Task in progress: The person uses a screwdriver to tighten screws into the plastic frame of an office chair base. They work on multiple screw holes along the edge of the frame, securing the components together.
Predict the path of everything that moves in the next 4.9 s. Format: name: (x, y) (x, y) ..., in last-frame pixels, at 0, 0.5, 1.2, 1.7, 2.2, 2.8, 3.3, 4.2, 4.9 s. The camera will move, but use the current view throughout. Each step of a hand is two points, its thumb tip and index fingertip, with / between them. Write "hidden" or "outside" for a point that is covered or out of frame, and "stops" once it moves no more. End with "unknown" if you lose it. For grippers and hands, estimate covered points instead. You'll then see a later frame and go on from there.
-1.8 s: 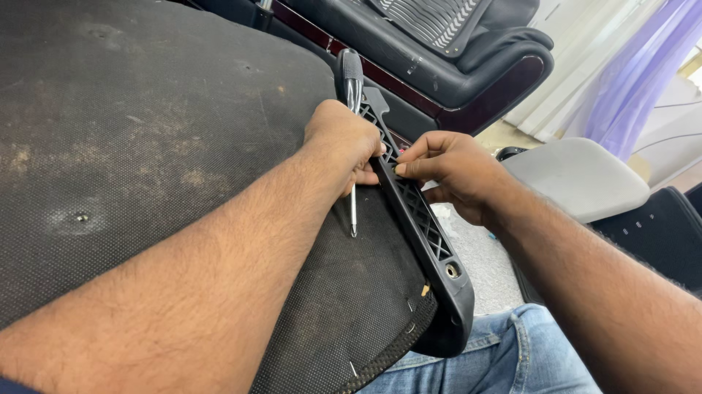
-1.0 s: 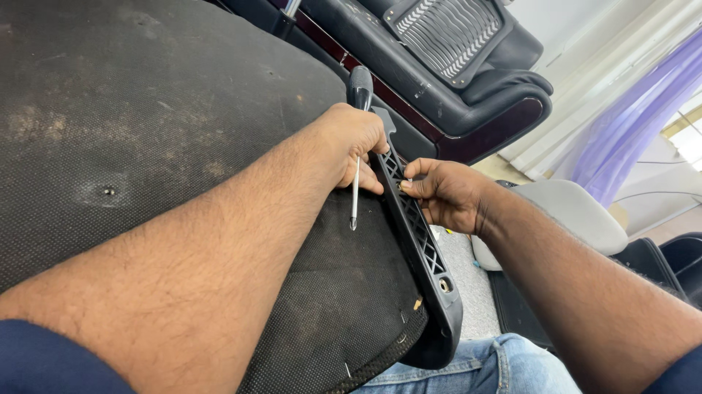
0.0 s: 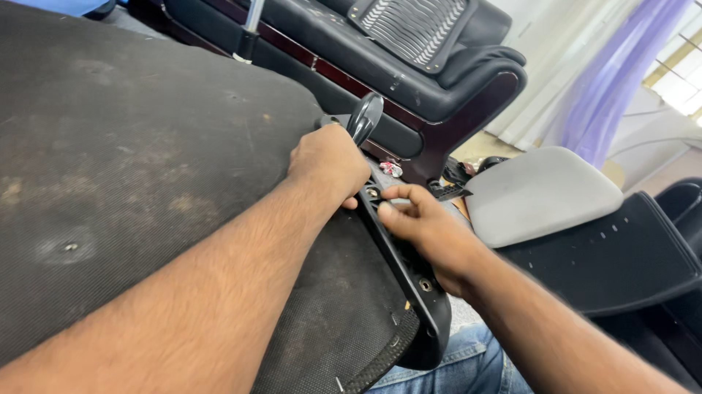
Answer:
black-handled screwdriver: (358, 129) (378, 173) (371, 171) (371, 177) (366, 167) (352, 156) (352, 153) (366, 167) (404, 106)
black office chair seat: (154, 202) (210, 202) (212, 191) (204, 192) (210, 202) (198, 186) (187, 188) (171, 195) (147, 193)
black plastic lattice armrest frame: (393, 239) (382, 232) (374, 233) (373, 234) (376, 227) (367, 217) (371, 214) (380, 225) (376, 213)
left hand: (349, 171)/(345, 169) (372, 196)/(362, 179) (363, 190)/(363, 194) (369, 197)/(367, 179) (351, 183)/(361, 164) (340, 176)/(344, 159) (357, 179)/(345, 152) (353, 177)/(359, 166) (396, 150)/(411, 92)
right hand: (383, 211)/(381, 201) (365, 269)/(379, 222) (373, 270)/(376, 223) (386, 253)/(402, 226) (378, 288)/(397, 273) (378, 281)/(384, 282) (387, 285)/(395, 286) (427, 261)/(452, 268) (428, 76)/(475, 31)

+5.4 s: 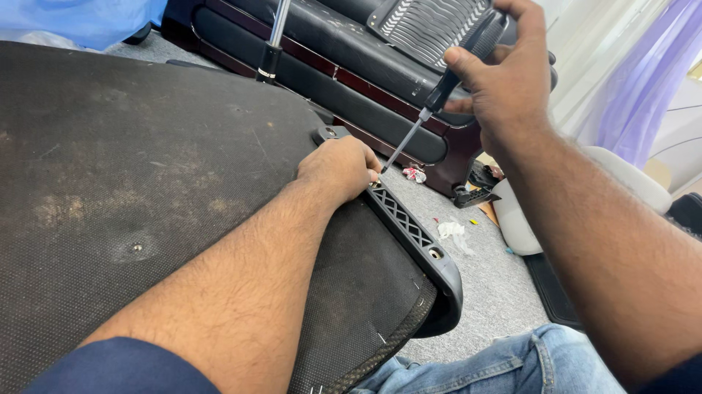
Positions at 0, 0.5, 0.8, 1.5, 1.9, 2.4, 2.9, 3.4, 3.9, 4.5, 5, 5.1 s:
black-handled screwdriver: (437, 98) (433, 108) (427, 111) (429, 109) (423, 104) (422, 104) (424, 108) (425, 109) (429, 113) (428, 106) stops
left hand: (377, 177)/(377, 173) (375, 178)/(375, 178) (375, 179)/(374, 179) (385, 187)/(375, 181) (386, 187)/(374, 180) (375, 177)/(376, 178) (384, 168)/(380, 170) (397, 176)/(384, 174) (394, 172)/(388, 173) (397, 171)/(383, 172) (393, 174)/(379, 174) (394, 177)/(378, 180)
right hand: (451, 55)/(494, 7) (443, 67)/(488, 17) (440, 71)/(484, 21) (458, 57)/(484, 25) (445, 50)/(470, 19) (451, 51)/(468, 15) (441, 60)/(479, 26) (439, 65)/(488, 28) (408, 136)/(402, 125) (394, 145)/(393, 149) (392, 146)/(398, 151) (390, 145)/(400, 152)

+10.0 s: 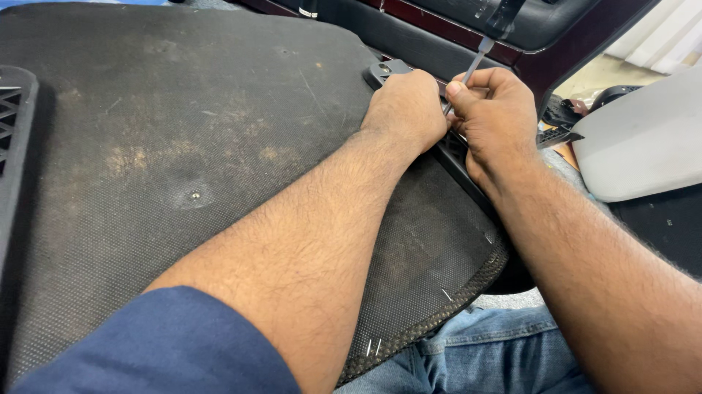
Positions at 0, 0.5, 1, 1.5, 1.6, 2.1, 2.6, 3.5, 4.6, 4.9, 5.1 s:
black-handled screwdriver: (489, 39) (492, 32) (499, 34) (502, 37) (500, 38) (493, 33) (491, 36) (506, 54) (497, 35) (493, 27) (499, 34)
black plastic lattice armrest frame: (454, 156) (457, 159) (456, 160) (457, 160) (457, 160) (457, 163) (457, 166) (476, 174) (477, 170) stops
left hand: (444, 117)/(428, 116) (441, 115)/(428, 115) (441, 111)/(428, 119) (440, 111)/(430, 118) (441, 112)/(431, 119) (444, 116)/(429, 121) (448, 121)/(430, 123) (451, 131)/(434, 118) (456, 128)/(439, 119) stops
right hand: (450, 83)/(457, 81) (446, 84)/(464, 86) (450, 82)/(455, 74) (471, 72)/(454, 70) (467, 72)/(454, 75) (454, 72)/(457, 80) (450, 75)/(465, 89) (513, 8)/(503, 8) (488, 23)/(502, 10) (476, 21)/outside (506, 6)/(498, 1)

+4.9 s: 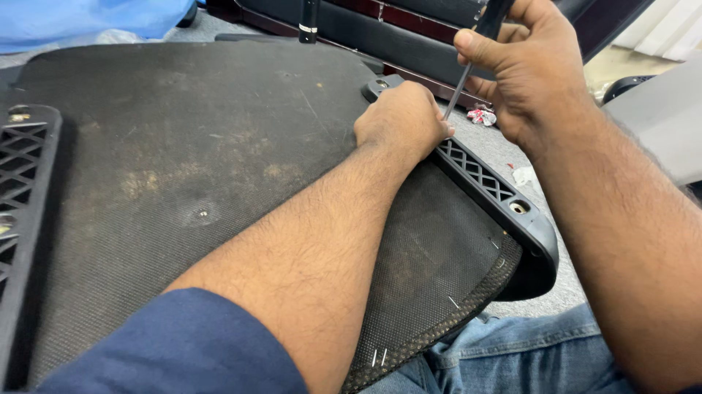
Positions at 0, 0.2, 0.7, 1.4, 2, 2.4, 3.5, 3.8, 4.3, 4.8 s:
black-handled screwdriver: (480, 39) (488, 45) (488, 45) (493, 47) (492, 46) (489, 44) (484, 44) (482, 46) (476, 42) (472, 49)
right hand: (463, 35)/(482, 12) (491, 18)/(484, 14) (482, 27)/(494, 12) (499, 23)/outside (493, 28)/(495, 7) (490, 34)/outside (487, 29)/(485, 12) (475, 30)/(489, 19) (479, 30)/(478, 17) (465, 39)/(481, 31)

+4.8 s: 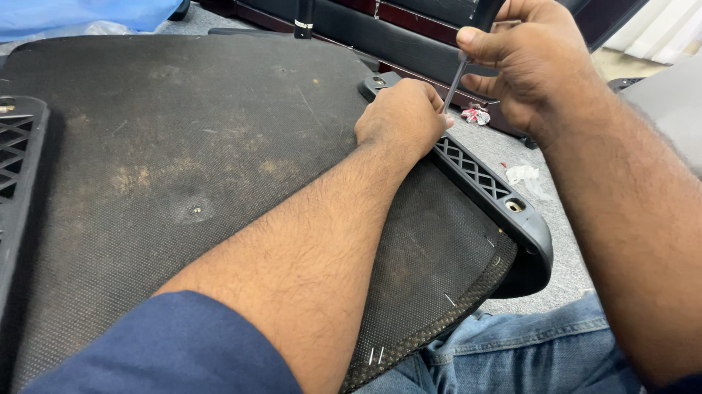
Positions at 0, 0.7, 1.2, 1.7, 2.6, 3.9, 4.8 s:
left hand: (451, 121)/(436, 121) (453, 120)/(434, 115) (449, 119)/(433, 120) (442, 126)/(431, 114) (434, 120)/(437, 120) stops
right hand: (462, 33)/(478, 26) outside (475, 6)/outside (472, 16)/outside outside outside outside

